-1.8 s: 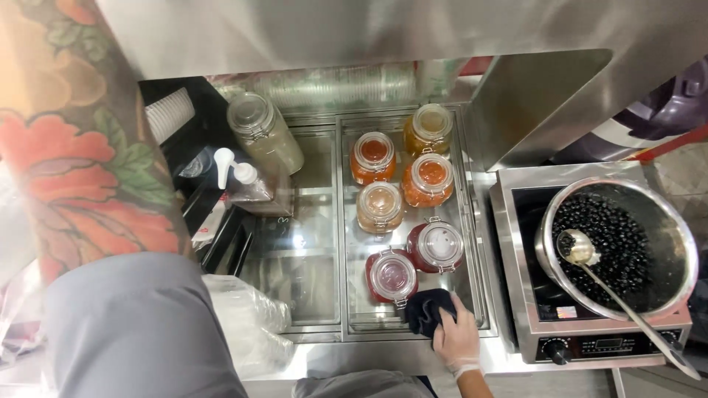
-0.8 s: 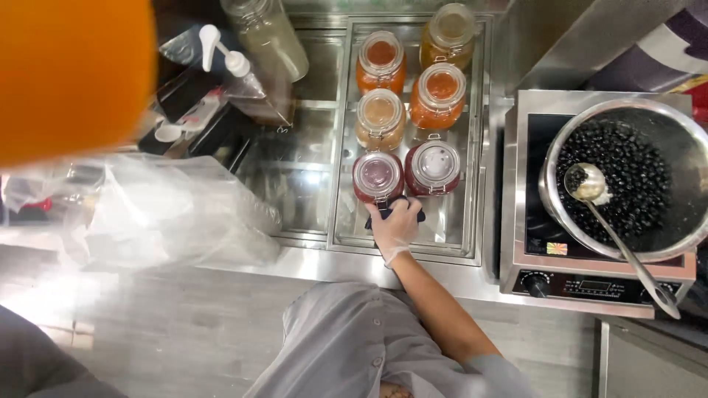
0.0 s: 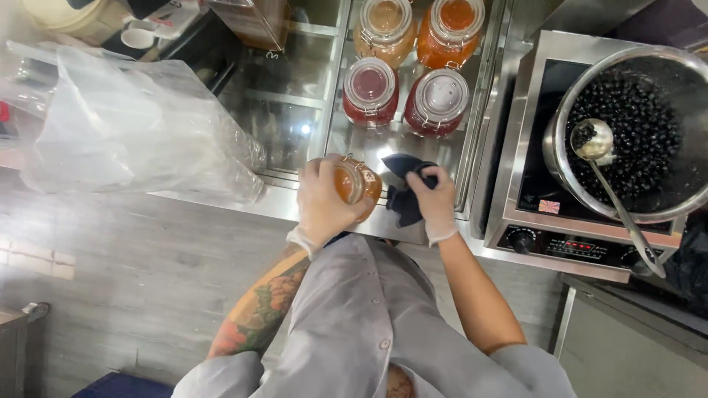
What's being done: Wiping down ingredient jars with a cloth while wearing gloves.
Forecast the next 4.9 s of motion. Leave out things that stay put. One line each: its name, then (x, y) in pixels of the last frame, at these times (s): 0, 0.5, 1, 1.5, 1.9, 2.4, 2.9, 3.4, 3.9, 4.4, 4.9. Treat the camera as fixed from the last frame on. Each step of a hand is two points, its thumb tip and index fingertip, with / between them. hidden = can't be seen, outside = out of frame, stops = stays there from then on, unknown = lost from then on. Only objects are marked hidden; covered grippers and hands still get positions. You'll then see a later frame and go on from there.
dark navy cloth: (406, 186) (451, 217) (390, 179) (384, 167) (385, 167) (419, 182) (412, 184) (416, 185) (417, 181) (409, 176) (404, 176)
glass jar of amber-orange syrup: (354, 186) (396, 169) (385, 166) (375, 162) (380, 164) (386, 166) (392, 167) (402, 165) (406, 168) (387, 161) (384, 156)
left hand: (367, 199)/(338, 155) (410, 186)/(392, 142) (387, 195)/(361, 136) (380, 183)/(367, 138) (381, 183)/(369, 138) (388, 188)/(378, 138) (391, 199)/(384, 139) (412, 188)/(392, 136) (388, 184)/(418, 139) (397, 194)/(371, 132) (407, 184)/(378, 134)
right hand: (408, 176)/(422, 173) (481, 199)/(470, 189) (392, 189)/(401, 167) (377, 178)/(376, 166) (366, 173)/(369, 160) (414, 172)/(421, 160) (414, 156)/(412, 144) (416, 158)/(417, 144) (407, 155)/(399, 141) (400, 145)/(397, 132) (397, 142)/(394, 130)

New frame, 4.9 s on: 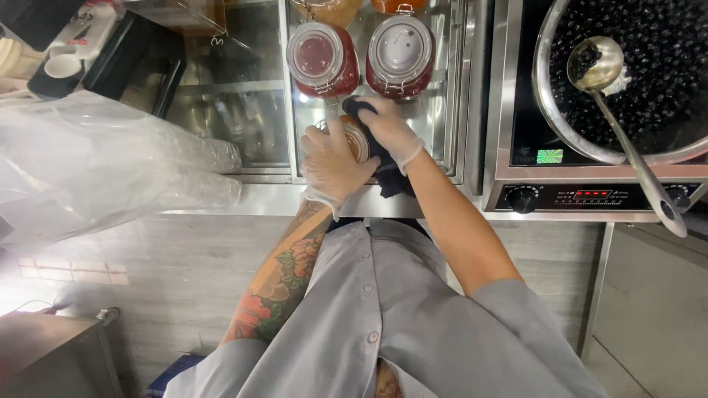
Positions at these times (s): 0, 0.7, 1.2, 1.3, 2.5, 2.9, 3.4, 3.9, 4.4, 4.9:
dark navy cloth: (381, 153) (351, 135) (399, 206) (415, 205) (389, 149) (389, 161) (324, 201) (309, 172) (319, 169) (314, 184)
glass jar of amber-orange syrup: (346, 142) (340, 178) (349, 162) (351, 158) (360, 152) (358, 137) (353, 139) (348, 142) stops
left hand: (377, 167)/(333, 118) (341, 205)/(316, 146) (355, 185)/(329, 134) (359, 182)/(338, 129) (358, 182)/(361, 105) (373, 165)/(346, 97) (326, 153)/(321, 119) (319, 147)/(309, 116) (330, 133)/(325, 105) (336, 176)/(320, 148)
right hand: (364, 118)/(359, 104) (348, 141)/(330, 143) (409, 174)/(387, 180) (423, 175)/(400, 180) (385, 151)/(385, 143) (389, 158)/(392, 147) (342, 188)/(348, 177) (332, 144)/(346, 107) (321, 137)/(356, 104) (327, 140)/(356, 103)

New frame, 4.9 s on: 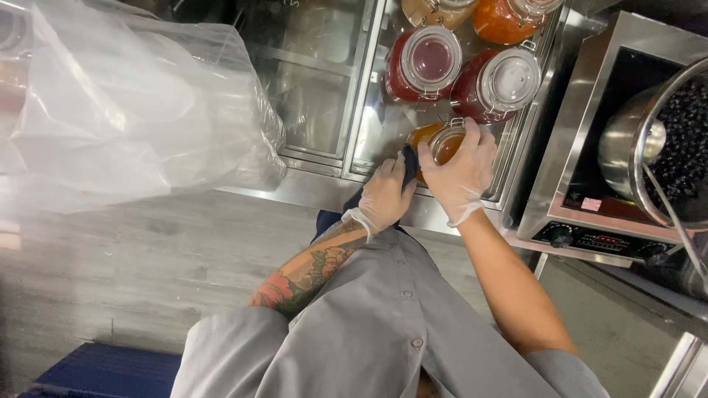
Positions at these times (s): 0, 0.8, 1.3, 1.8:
dark navy cloth: (382, 182) (384, 181) (416, 201) (416, 153)
glass jar of amber-orange syrup: (441, 147) (469, 162) stops
left hand: (409, 180)/(398, 148) (373, 134)/(371, 130) (314, 224)/(313, 212) (438, 195)/(410, 141)
right hand: (426, 145)/(472, 118) (387, 216)/(391, 168) (425, 224)/(421, 197) (439, 184)/(469, 143)

